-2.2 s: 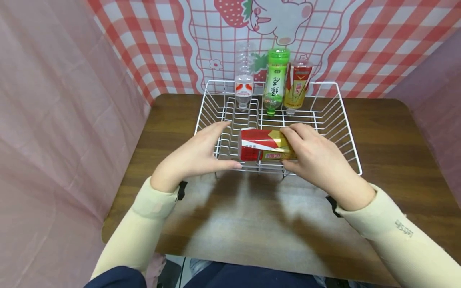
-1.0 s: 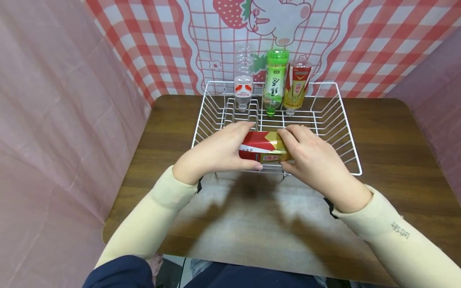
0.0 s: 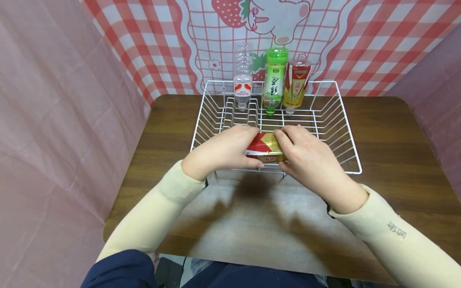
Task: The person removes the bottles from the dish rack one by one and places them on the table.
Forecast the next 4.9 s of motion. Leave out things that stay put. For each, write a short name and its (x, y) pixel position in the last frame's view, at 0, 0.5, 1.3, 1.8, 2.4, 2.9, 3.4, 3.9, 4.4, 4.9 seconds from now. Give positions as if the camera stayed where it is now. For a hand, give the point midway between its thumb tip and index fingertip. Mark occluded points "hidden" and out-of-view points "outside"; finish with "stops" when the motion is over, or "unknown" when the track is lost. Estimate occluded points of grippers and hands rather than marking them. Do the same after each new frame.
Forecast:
plastic bottle with red and gold label: (268, 146) (266, 147) (263, 147) (260, 146) (257, 144) (253, 140) (248, 136) (246, 132) (241, 127) (236, 123)
left hand: (265, 154) (263, 154) (260, 154) (256, 152) (253, 150) (249, 146) (245, 143) (241, 141) (236, 137) (235, 132)
right hand: (282, 146) (280, 146) (277, 146) (279, 147) (286, 144) (290, 140) (300, 136) (306, 134) (308, 134) (310, 135)

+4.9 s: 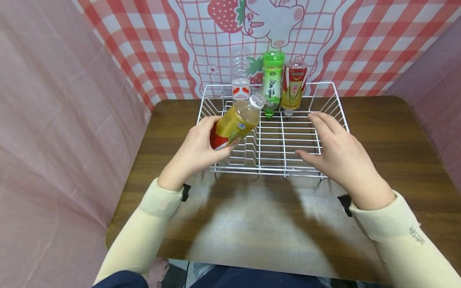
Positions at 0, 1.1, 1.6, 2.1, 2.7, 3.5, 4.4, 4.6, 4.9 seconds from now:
plastic bottle with red and gold label: (233, 126) (213, 118) (200, 115) (192, 115) (184, 114) (176, 114) (169, 116) (169, 119) (168, 121)
left hand: (233, 134) (215, 130) (204, 125) (196, 123) (189, 122) (182, 123) (176, 123) stops
right hand: (307, 136) (309, 137) (309, 138) (308, 139) (309, 139) (315, 140) (319, 144) stops

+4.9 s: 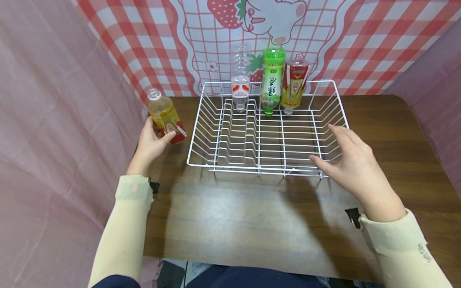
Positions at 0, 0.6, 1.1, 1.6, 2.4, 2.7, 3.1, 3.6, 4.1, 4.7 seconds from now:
plastic bottle with red and gold label: (166, 119) (167, 121) (167, 122) (167, 124) (171, 127) stops
left hand: (173, 124) (173, 126) (172, 128) (173, 129) (176, 132) (176, 134) (177, 134) (178, 134) (172, 129) (167, 124)
right hand: (323, 143) (326, 145) (327, 144) (331, 144) stops

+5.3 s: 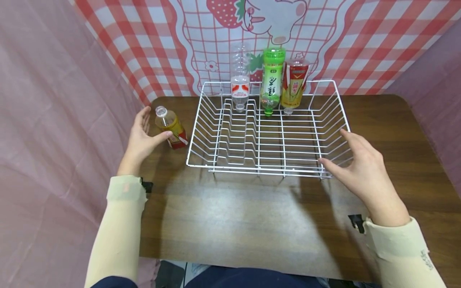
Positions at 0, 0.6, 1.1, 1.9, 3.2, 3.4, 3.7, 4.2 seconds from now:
left hand: (164, 120) (167, 117) (170, 118) (180, 126) (196, 145) (197, 147) (199, 150) (200, 150)

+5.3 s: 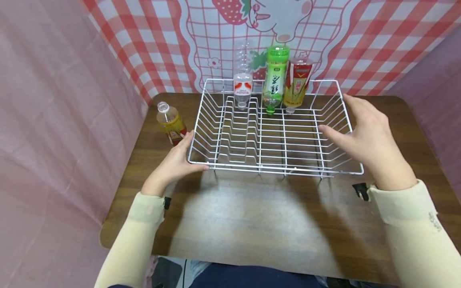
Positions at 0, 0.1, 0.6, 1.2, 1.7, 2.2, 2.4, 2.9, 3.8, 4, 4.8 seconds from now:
right hand: (335, 111) (335, 110) (331, 103) (328, 97) (323, 92) (317, 93) (315, 92) (312, 91) (308, 93) stops

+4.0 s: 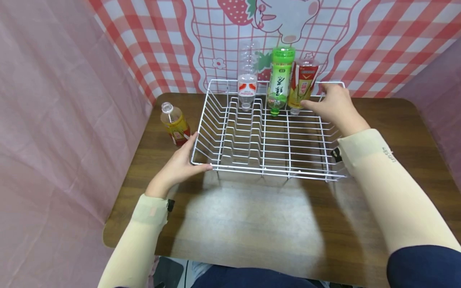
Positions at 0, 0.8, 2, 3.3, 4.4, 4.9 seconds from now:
right hand: (312, 95) (312, 93) (304, 95) (300, 95) (302, 96) (304, 96)

